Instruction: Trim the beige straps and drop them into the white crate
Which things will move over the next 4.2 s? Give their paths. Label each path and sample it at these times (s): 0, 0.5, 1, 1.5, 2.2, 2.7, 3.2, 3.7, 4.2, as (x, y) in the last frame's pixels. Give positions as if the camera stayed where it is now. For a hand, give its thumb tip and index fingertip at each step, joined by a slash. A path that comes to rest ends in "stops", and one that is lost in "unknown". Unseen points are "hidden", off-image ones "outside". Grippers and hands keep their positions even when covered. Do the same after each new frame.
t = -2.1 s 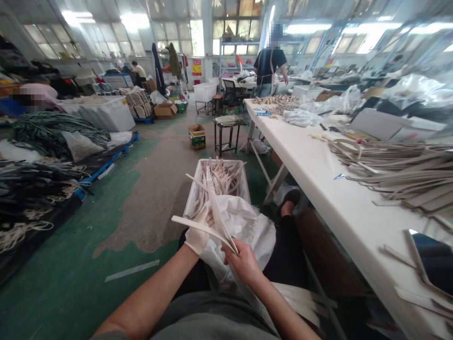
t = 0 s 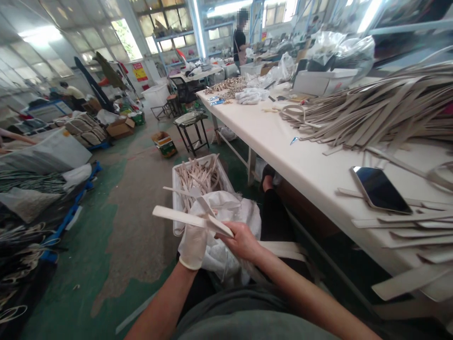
bunch of beige straps: (221, 229) (219, 234) (220, 229) (217, 251) (260, 228) (254, 236) (247, 243) (262, 234) (263, 244)
beige strap: (209, 210) (210, 219) (213, 217) (191, 221) (162, 122) hidden hidden hidden hidden
left hand: (207, 214)/(209, 212) (206, 213)/(209, 207) (214, 225)/(222, 223) (175, 201)/(183, 202) (118, 106)/(127, 108) (217, 227)/(218, 222) (226, 215)/(230, 215) (237, 225)/(240, 222) (251, 237)/(259, 237)
right hand: (221, 238)/(216, 237) (223, 241)/(219, 248) (214, 237)/(215, 240) (221, 260)/(218, 264) (256, 232)/(257, 241) (248, 243)/(248, 248) (242, 251)/(241, 255) (257, 239)/(259, 243) unknown

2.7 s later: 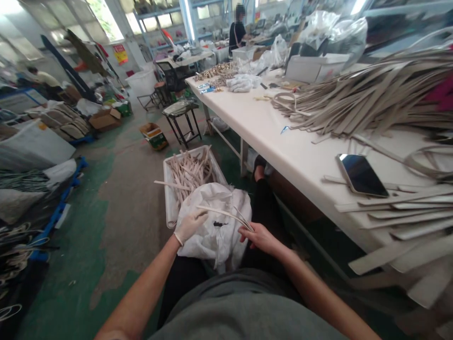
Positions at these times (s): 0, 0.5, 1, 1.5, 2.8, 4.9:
bunch of beige straps: (244, 224) (237, 230) (251, 222) (251, 231) (255, 213) (235, 210)
left hand: (209, 217)/(209, 212) (216, 205)/(220, 205) (225, 214)/(230, 211) (240, 225)/(248, 225) (198, 238)/(199, 232) unknown
right hand: (238, 230)/(239, 235) (232, 238)/(231, 241) (246, 226)/(248, 230) unknown

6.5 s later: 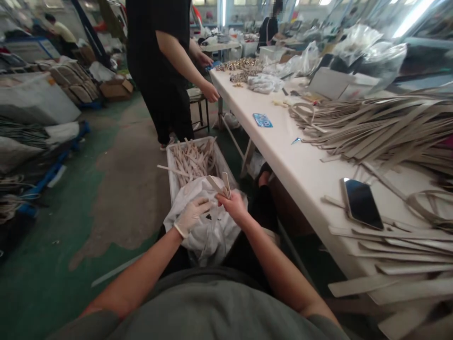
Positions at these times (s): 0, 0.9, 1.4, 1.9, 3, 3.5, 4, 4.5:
bunch of beige straps: (224, 189) (225, 175) (235, 198) (222, 227) hidden hidden (198, 213) (220, 241)
beige strap: hidden hidden hidden (212, 221) (184, 204) (179, 207) (186, 215) (197, 240)
left hand: (214, 202)/(214, 203) (221, 233)/(222, 231) (204, 203)/(202, 206) (202, 198)/(202, 198) (184, 199)/(189, 199) (182, 207)/(188, 209) (178, 209)/(184, 211) (176, 225)/(177, 227)
right hand: (215, 194)/(220, 202) (217, 182)/(220, 188) (229, 202)/(226, 209) (216, 231)/(221, 245) unknown

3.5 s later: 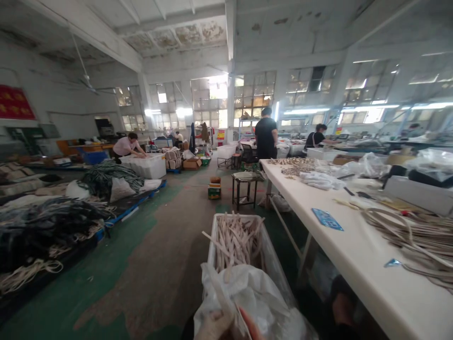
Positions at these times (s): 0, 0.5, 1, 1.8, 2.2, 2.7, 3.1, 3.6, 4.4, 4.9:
bunch of beige straps: hidden (245, 329) outside outside outside outside outside outside (318, 337) outside
beige strap: (225, 302) (230, 321) outside outside outside outside outside outside outside outside
left hand: (230, 305)/(233, 312) (226, 307)/(229, 314) (214, 332)/(213, 338) outside (191, 278)/(197, 273) (197, 285)/(200, 280) (211, 319)/(213, 314) (194, 295)/(204, 293) outside outside

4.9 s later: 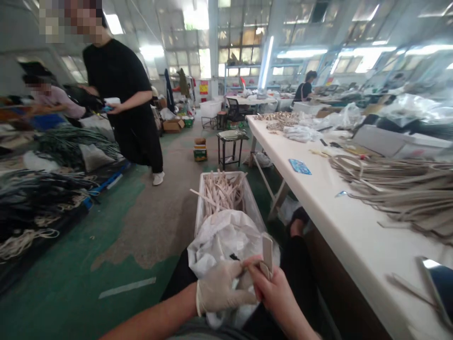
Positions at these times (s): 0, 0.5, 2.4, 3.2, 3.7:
bunch of beige straps: (266, 261) (321, 271) (283, 293) (266, 229) (246, 228)
beige strap: (245, 274) (257, 270) hidden hidden hidden
left hand: (252, 297)/(257, 268) (232, 280)/(229, 280) (233, 240)/(234, 244) (220, 254)/(224, 250) (237, 244)/(233, 257)
right hand: (247, 262)/(245, 268) (289, 266)/(284, 266) (276, 290)/(271, 293) (251, 230)/(252, 239) (235, 231)/(237, 238)

